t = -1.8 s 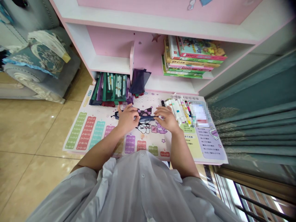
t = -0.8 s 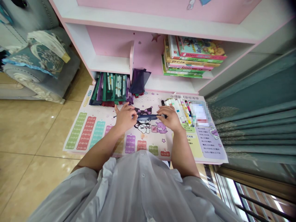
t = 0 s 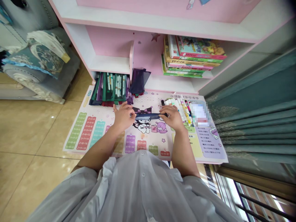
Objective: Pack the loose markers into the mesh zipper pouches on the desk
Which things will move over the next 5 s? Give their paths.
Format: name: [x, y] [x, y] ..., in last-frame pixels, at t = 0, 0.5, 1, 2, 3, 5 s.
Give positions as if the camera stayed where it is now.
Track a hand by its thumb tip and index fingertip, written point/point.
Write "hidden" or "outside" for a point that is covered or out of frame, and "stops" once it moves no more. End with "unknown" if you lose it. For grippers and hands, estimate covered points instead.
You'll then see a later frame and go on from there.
navy mesh zipper pouch: [143, 117] [144, 116] [145, 115] [147, 115] [149, 113] hidden
left hand: [134, 114]/[134, 118] [133, 113]/[133, 117] [131, 112]/[132, 115] [129, 110]/[129, 113] [133, 114]/[132, 111] unknown
right hand: [160, 114]/[161, 116] [162, 113]/[162, 116] [163, 113]/[164, 115] [165, 113]/[166, 114] [166, 111]/[165, 112] [157, 112]/[156, 110]

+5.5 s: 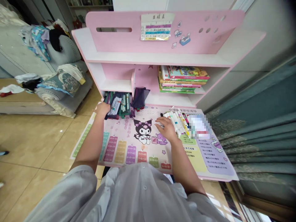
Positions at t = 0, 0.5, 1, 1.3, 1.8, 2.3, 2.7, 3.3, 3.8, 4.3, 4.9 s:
navy mesh zipper pouch: [116, 105] [120, 105] [120, 106] [122, 110] [116, 124] [115, 123] [112, 124] stops
navy mesh zipper pouch: [141, 98] [141, 98] [141, 98] [141, 98] [141, 98] [141, 98] [141, 98] [144, 97] [146, 101] [141, 125] [134, 127]
left hand: [109, 106]/[107, 107] [111, 104]/[109, 107] [116, 105]/[114, 107] [118, 106]/[115, 109] [116, 119]/[114, 119] [115, 119]/[113, 119] [130, 106]/[128, 107] [142, 102]/[137, 99] [135, 104]/[135, 104] [128, 124]/[128, 125] [150, 122]/[149, 124]
right hand: [156, 124]/[155, 122] [156, 124]/[155, 123] [154, 125]/[153, 124] [153, 125]/[153, 124] [153, 125]/[152, 125] [153, 126]/[152, 125] [152, 126]/[151, 126] [151, 126]/[150, 126] [153, 123]/[153, 119] [154, 123]/[155, 118] [152, 127]/[153, 126]

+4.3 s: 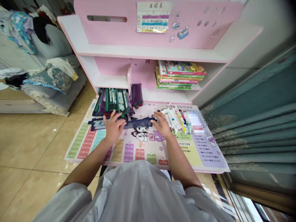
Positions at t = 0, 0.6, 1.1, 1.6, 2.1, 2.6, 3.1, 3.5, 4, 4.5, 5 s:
navy mesh zipper pouch: [138, 123] [131, 125] [132, 124] [132, 124] [132, 124] [132, 124] [134, 125] stops
left hand: [124, 122]/[125, 124] [147, 120]/[147, 122] [152, 121]/[152, 123] [148, 122]/[149, 124] [148, 121]/[149, 125] [147, 122]/[148, 125] [144, 121]/[145, 124] [143, 121]/[144, 124] [141, 121]/[142, 124] [137, 121]/[139, 124] [135, 120]/[135, 123]
right hand: [151, 121]/[152, 115] [150, 124]/[150, 123] stops

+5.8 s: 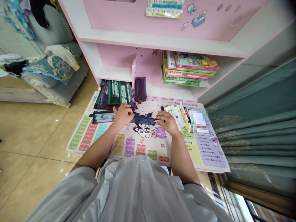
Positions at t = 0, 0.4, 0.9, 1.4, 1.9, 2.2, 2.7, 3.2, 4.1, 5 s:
navy mesh zipper pouch: [138, 120] [138, 119] [138, 119] [138, 120] [138, 119] [138, 119] [137, 119] [138, 119] [138, 119] [140, 129]
left hand: [132, 114]/[133, 117] [130, 114]/[131, 117] [128, 114]/[129, 117] [126, 113]/[127, 116] [123, 113]/[124, 115] [122, 113]/[124, 115] [120, 113]/[122, 115] [119, 112]/[120, 114] [117, 111]/[118, 113] [141, 132]/[136, 132]

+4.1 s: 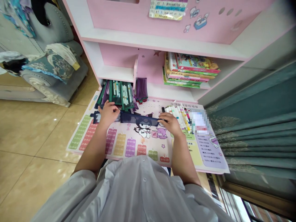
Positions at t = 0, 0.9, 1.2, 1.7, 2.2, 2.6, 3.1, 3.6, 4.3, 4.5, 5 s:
navy mesh zipper pouch: [140, 120] [141, 130] [141, 129] [145, 124] stops
black marker: [164, 110] [164, 110] [164, 110] [164, 110] [164, 110] [164, 110] [163, 115] [154, 116] [142, 121] [140, 122] hidden
left hand: [119, 111]/[120, 113] [142, 132]/[137, 132] [144, 132]/[139, 131] [144, 122]/[143, 125] [146, 124]/[145, 128] [142, 122]/[140, 127] stops
right hand: [158, 120]/[158, 120] [158, 120]/[157, 119] [157, 119]/[156, 119] [153, 115]/[158, 113] [151, 119]/[153, 124] [153, 118]/[154, 121] [163, 119]/[167, 118] [157, 116]/[157, 120] [143, 125]/[145, 127] [146, 121]/[147, 123] [155, 119]/[157, 121]

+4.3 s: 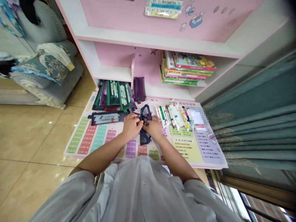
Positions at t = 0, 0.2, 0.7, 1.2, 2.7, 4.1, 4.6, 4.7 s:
white marker with red band: [157, 115] [157, 115] [155, 114] [153, 116] [143, 123] stops
white marker: [160, 116] [160, 116] [160, 116] [160, 116] [160, 116] [144, 122] stops
right hand: [143, 125]/[145, 127] [145, 121]/[146, 123] [154, 118]/[156, 120] [153, 117]/[153, 121] [159, 118]/[160, 119] [143, 120]/[146, 124] [162, 115]/[164, 114] [162, 116]/[164, 115]

